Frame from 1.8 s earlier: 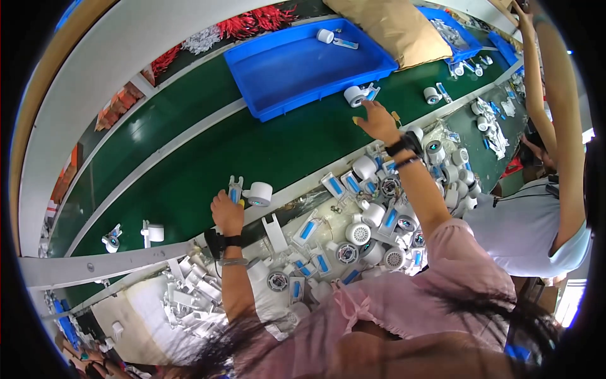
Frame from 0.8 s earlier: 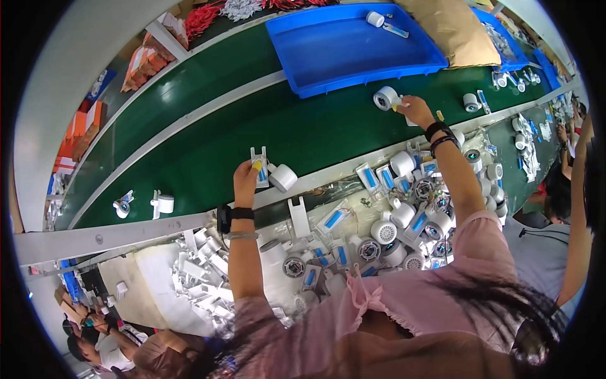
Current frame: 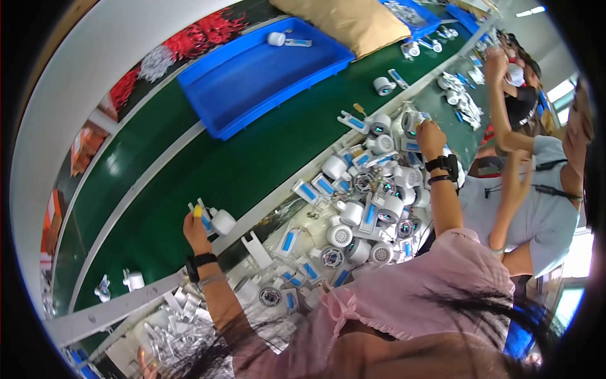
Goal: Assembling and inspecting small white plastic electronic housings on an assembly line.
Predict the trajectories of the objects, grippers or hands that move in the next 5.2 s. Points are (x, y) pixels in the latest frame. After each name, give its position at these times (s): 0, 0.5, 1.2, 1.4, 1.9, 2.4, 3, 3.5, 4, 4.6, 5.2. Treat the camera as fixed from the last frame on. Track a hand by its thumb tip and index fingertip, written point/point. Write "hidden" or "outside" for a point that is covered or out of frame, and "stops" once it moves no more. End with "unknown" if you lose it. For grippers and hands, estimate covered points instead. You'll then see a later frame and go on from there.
white mini fan assembly with blue battery: (214, 220) (216, 222) (213, 223) (219, 212) (266, 210) (242, 216) (227, 216) (204, 210) stops
white mini fan assembly with blue battery: (415, 123) (397, 122) hidden hidden hidden hidden hidden hidden hidden hidden hidden
white mini fan assembly with blue battery: (252, 263) (252, 263) (252, 263) (252, 263) (252, 263) (252, 263) (252, 263) (252, 263) (250, 274) (295, 301) (303, 306)
left hand: (197, 209)/(200, 210) (198, 212)/(198, 210) (194, 216)/(193, 216) (201, 207)/(195, 209) (269, 237)/(260, 229) (227, 222)/(227, 220) (213, 218)/(216, 219) (240, 275)/(228, 264) (256, 284)/(239, 272) (294, 302)/(258, 287) (308, 303)/(292, 288)
right hand: (421, 126)/(424, 128) (402, 136)/(405, 123) (356, 181)/(350, 172) (349, 187)/(342, 181) (334, 220)/(325, 214) (331, 229)/(323, 223) (334, 234)/(326, 229) (339, 239)/(331, 233) (303, 274)/(298, 270) (309, 283)/(305, 281) (327, 283)/(317, 279)

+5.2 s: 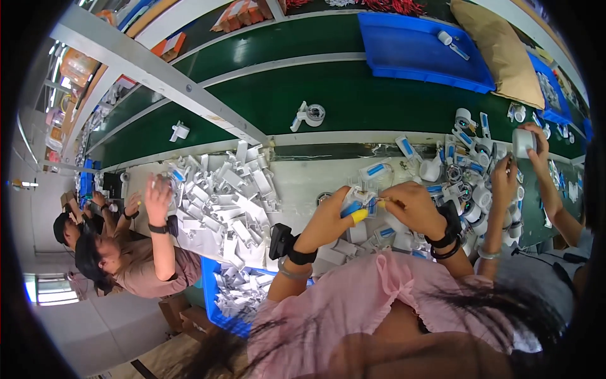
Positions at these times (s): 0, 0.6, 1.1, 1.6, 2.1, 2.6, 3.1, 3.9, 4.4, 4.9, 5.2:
white mini fan assembly with blue battery: (360, 204) (360, 203) (355, 200) (361, 205) (366, 206) (371, 200) (373, 191) (339, 102) stops
white mini fan assembly with blue battery: hidden hidden (311, 182) (311, 182) (311, 182) (311, 182) (311, 182) (310, 185) (361, 197) (375, 215) (363, 217)
left hand: (360, 211)/(357, 192) (361, 201)/(366, 197) (349, 205)/(354, 195) (355, 225)/(356, 204) (357, 228)/(358, 208) (361, 220)/(362, 207) (358, 212)/(362, 208) (305, 198)/(292, 183) (345, 212)/(333, 175) (365, 249)/(378, 197) (371, 231)/(375, 206)
right hand: (386, 205)/(383, 195) (386, 202)/(384, 191) (373, 214)/(370, 207) (369, 221)/(368, 215) (371, 221)/(369, 215) (372, 221)/(371, 214) (374, 214)/(372, 209) (340, 181)/(337, 183) (367, 208)/(365, 217) (383, 230)/(376, 234) (389, 218)/(376, 227)

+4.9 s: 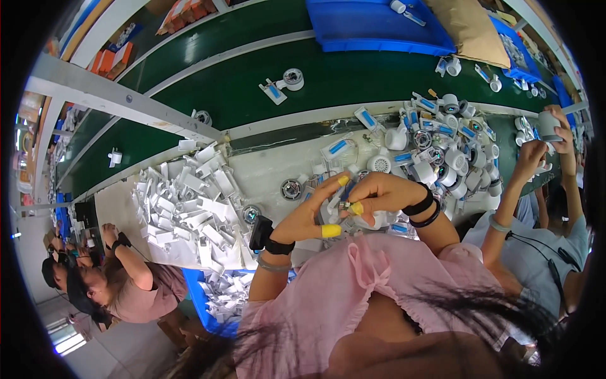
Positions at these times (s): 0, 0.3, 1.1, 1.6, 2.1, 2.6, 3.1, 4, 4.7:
white mini fan assembly with blue battery: (345, 197) (333, 201) (328, 182) (335, 181) (337, 186) (337, 190) (337, 194) (342, 192) (339, 188)
left hand: (341, 233)/(345, 177) (344, 213)/(344, 187) (330, 194)/(329, 174) (335, 201)/(334, 177) (337, 202)/(336, 180) (338, 202)/(337, 184) (335, 204)/(335, 200) (340, 206)/(340, 189) (337, 202)/(338, 186)
right hand: (356, 211)/(349, 217) (360, 199)/(349, 210) (348, 190)/(346, 182) (349, 194)/(347, 186) (348, 197)/(347, 190) (348, 201)/(347, 194) stops

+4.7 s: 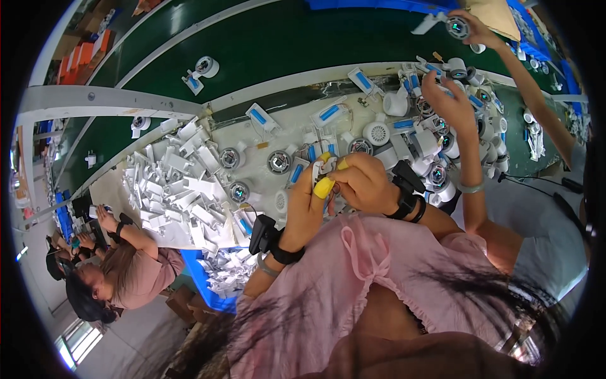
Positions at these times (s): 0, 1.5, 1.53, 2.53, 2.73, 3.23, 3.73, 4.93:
white mini fan assembly with blue battery: (324, 171) (271, 43) stops
white mini fan assembly with blue battery: (244, 141) (249, 139) (255, 141) (328, 196) (334, 195) (338, 190) (340, 179) (348, 192)
left hand: (325, 180)/(327, 161) (259, 162)/(248, 146) (265, 162)/(254, 145) (321, 200)/(334, 161) (323, 200)/(325, 167) (336, 210)/(335, 187) (327, 173)/(324, 155) (340, 196)/(342, 170)
right hand: (336, 181)/(334, 175) (291, 133)/(288, 132) (289, 137)/(285, 138) (339, 195)/(331, 192) (338, 186)/(328, 182) (344, 190)/(335, 190) (357, 178)/(349, 167) (359, 187)/(358, 184)

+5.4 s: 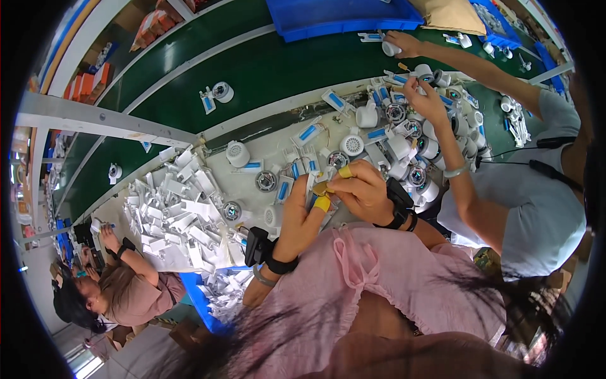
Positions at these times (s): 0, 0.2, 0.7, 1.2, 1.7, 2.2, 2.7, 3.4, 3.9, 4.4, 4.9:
white mini fan assembly with blue battery: (317, 182) (317, 179) (314, 174) (286, 160) (253, 82) (238, 77) stops
white mini fan assembly with blue battery: (241, 157) (241, 157) (241, 157) (241, 157) (243, 162) (251, 146) (252, 149) (305, 195) (296, 184) (296, 195) (305, 194)
left hand: (323, 200)/(322, 178) (323, 199)/(321, 177) (322, 192)/(323, 178) (297, 176)/(300, 165) (244, 176)/(231, 169) (256, 161)/(240, 150) (255, 160)/(248, 144) (286, 201)/(295, 176) (294, 189)/(291, 173) (301, 205)/(299, 181) (308, 206)/(307, 184)
right hand: (334, 190)/(331, 185) (334, 190)/(331, 184) (334, 189)/(332, 182) (318, 172)/(314, 168) (285, 88)/(282, 80) (254, 153)/(247, 130) (282, 162)/(272, 158) (323, 201)/(316, 208) (326, 192)/(322, 184) (319, 200)/(315, 195) (322, 199)/(319, 194)

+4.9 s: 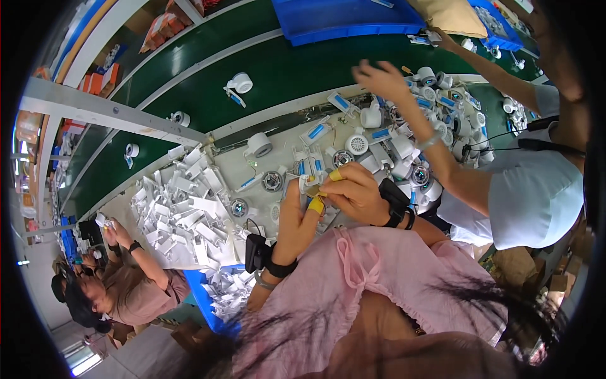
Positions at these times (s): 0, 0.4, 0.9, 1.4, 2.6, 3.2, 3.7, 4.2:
white mini fan assembly with blue battery: (311, 186) (310, 184) (310, 180) (308, 176) (259, 75) stops
white mini fan assembly with blue battery: (256, 155) (256, 155) (256, 155) (256, 155) (272, 162) (294, 187) (298, 204) (289, 182)
left hand: (313, 201)/(313, 179) (315, 202)/(313, 180) (315, 195)/(309, 176) (310, 188)/(312, 180) (279, 167)/(279, 161) (309, 197)/(297, 177) (302, 210)/(301, 183) (277, 171)/(282, 159)
right hand: (327, 193)/(324, 187) (327, 194)/(325, 187) (327, 191)/(324, 184) (324, 188)/(322, 182) (280, 155)/(277, 167) (305, 171)/(295, 165) (329, 204)/(322, 216) (323, 188)/(311, 186)

